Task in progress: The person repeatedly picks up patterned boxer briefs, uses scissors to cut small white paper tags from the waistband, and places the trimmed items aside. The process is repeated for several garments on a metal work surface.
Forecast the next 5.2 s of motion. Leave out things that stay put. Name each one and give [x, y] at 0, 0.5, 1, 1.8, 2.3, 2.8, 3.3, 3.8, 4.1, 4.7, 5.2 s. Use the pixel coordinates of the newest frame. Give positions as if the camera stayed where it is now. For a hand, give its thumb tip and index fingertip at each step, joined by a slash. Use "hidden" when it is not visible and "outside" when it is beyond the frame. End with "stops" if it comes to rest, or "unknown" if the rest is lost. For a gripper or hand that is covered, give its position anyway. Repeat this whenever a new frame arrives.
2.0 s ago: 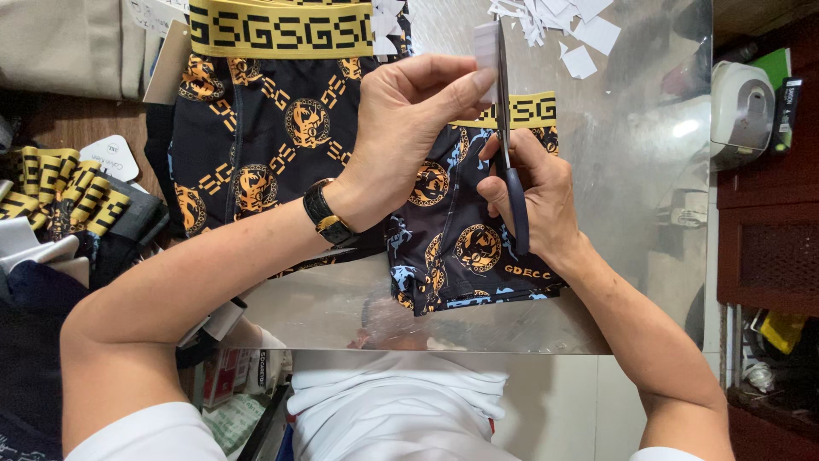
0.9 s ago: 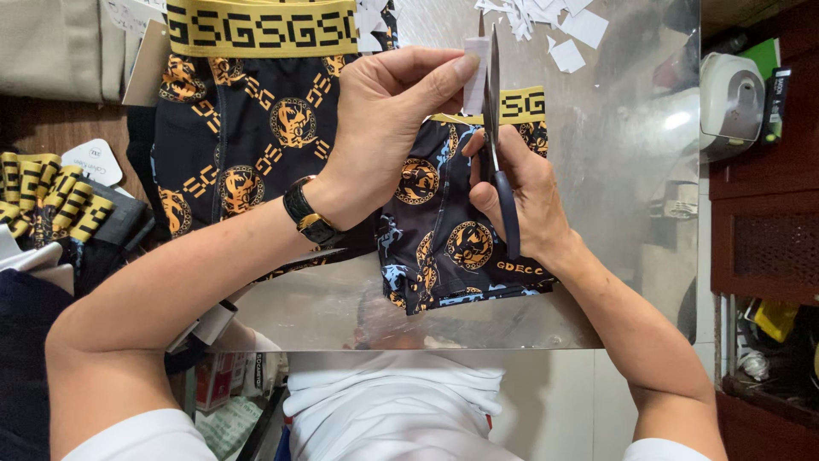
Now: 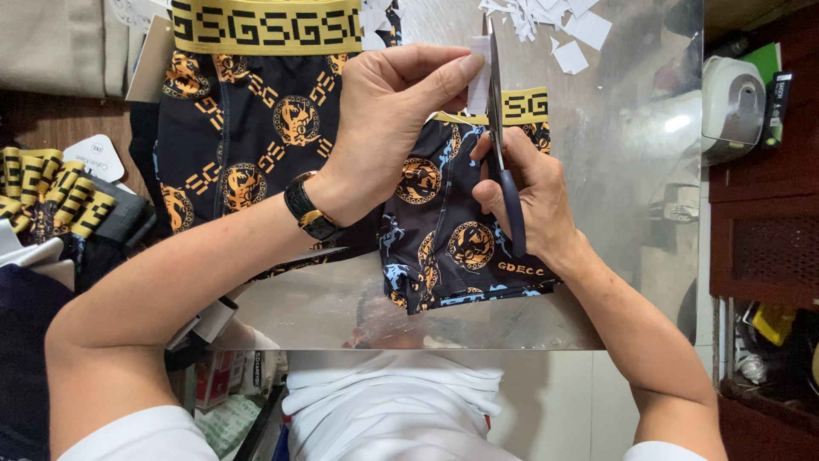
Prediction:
scissors with navy handles: [498, 146] [513, 145] [527, 144] [512, 60] [538, 67] [531, 101] [549, 101] [551, 106] [498, 132] stops
small white paper strip: [480, 74] [477, 82] [471, 99] [453, 204] [472, 183] [496, 157] [488, 143] [480, 107] [472, 62] [470, 62] [465, 58]
left hand: [467, 63]/[477, 59] [468, 66]/[476, 65] [468, 78]/[475, 78] [448, 203]/[443, 195] [486, 170]/[496, 157] [480, 185]/[496, 173] [480, 148]/[494, 113] [465, 103]/[468, 108] [452, 66]/[452, 75] [450, 68]/[449, 77] [447, 58]/[452, 65]
right hand: [476, 189]/[480, 157] [498, 191]/[498, 165] [513, 192]/[521, 166] [483, 75]/[519, 57] [514, 92]/[516, 92] [496, 146]/[508, 118] [502, 146]/[520, 111] [530, 130]/[520, 106] [501, 184]/[461, 142] [494, 181]/[459, 152] [498, 181]/[472, 158]

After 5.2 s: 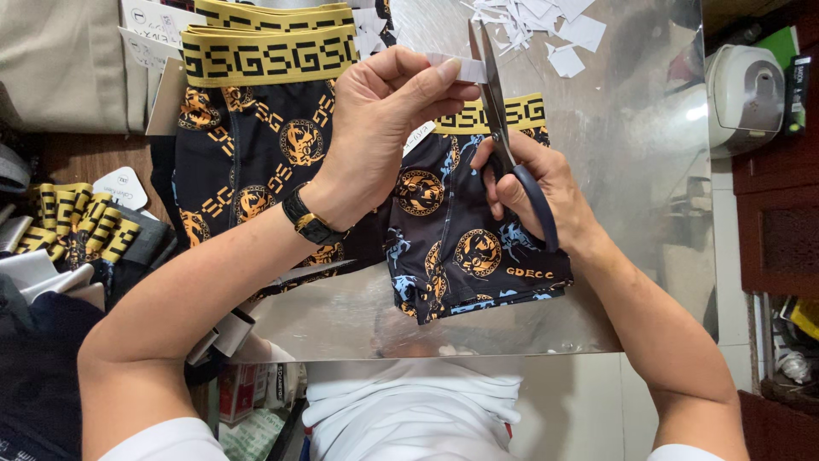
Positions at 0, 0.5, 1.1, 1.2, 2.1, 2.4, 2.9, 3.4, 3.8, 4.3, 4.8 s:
scissors with navy handles: [502, 141] [511, 146] [572, 107] [572, 100] [504, 142] [500, 151] [501, 148] [502, 146] [508, 150] [518, 160] [517, 161]
small white paper strip: [459, 68] [457, 72] [505, 160] [504, 177] [455, 30] [452, 29] [453, 32] [453, 33] [448, 29] [447, 49] [445, 58]
left hand: [442, 69]/[448, 75] [444, 69]/[447, 75] [482, 165]/[500, 153] [486, 184]/[507, 165] [435, 45]/[444, 37] [430, 39]/[443, 31] [430, 40]/[444, 38] [430, 40]/[444, 40] [427, 28]/[440, 33] [432, 43]/[438, 50] [430, 52]/[433, 60]
right hand: [501, 185]/[476, 164] [508, 188]/[498, 169] [534, 141]/[529, 117] [517, 148]/[530, 117] [492, 190]/[485, 165] [483, 194]/[486, 169] [491, 194]/[487, 172] [488, 195]/[494, 174] [518, 199]/[495, 176] [544, 207]/[506, 188] [544, 209]/[510, 188]

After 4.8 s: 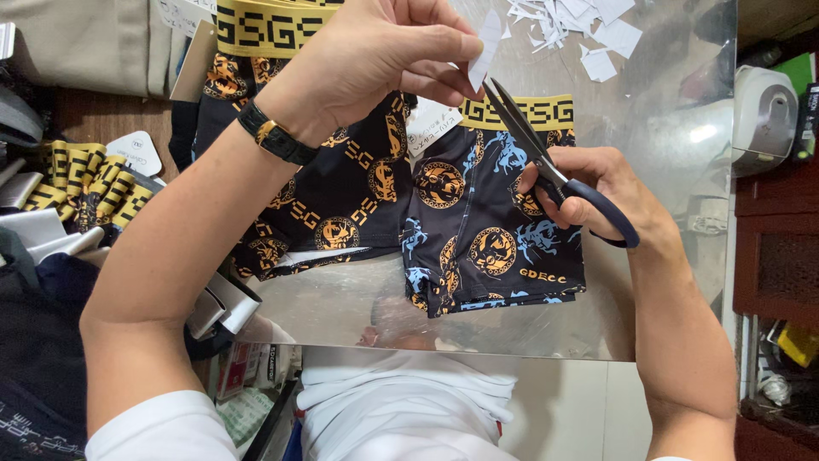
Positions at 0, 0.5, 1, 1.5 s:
scissors with navy handles: [543, 164] [544, 166] [542, 164] [542, 148]
small white paper strip: [485, 51] [483, 71] [484, 75] [495, 41]
left hand: [471, 43]/[472, 52] [472, 63]/[473, 70] [473, 69]/[474, 75] [478, 38]/[486, 44]
right hand: [568, 215]/[530, 190] [553, 223]/[530, 189] [545, 217]/[535, 185] [548, 196]/[520, 171]

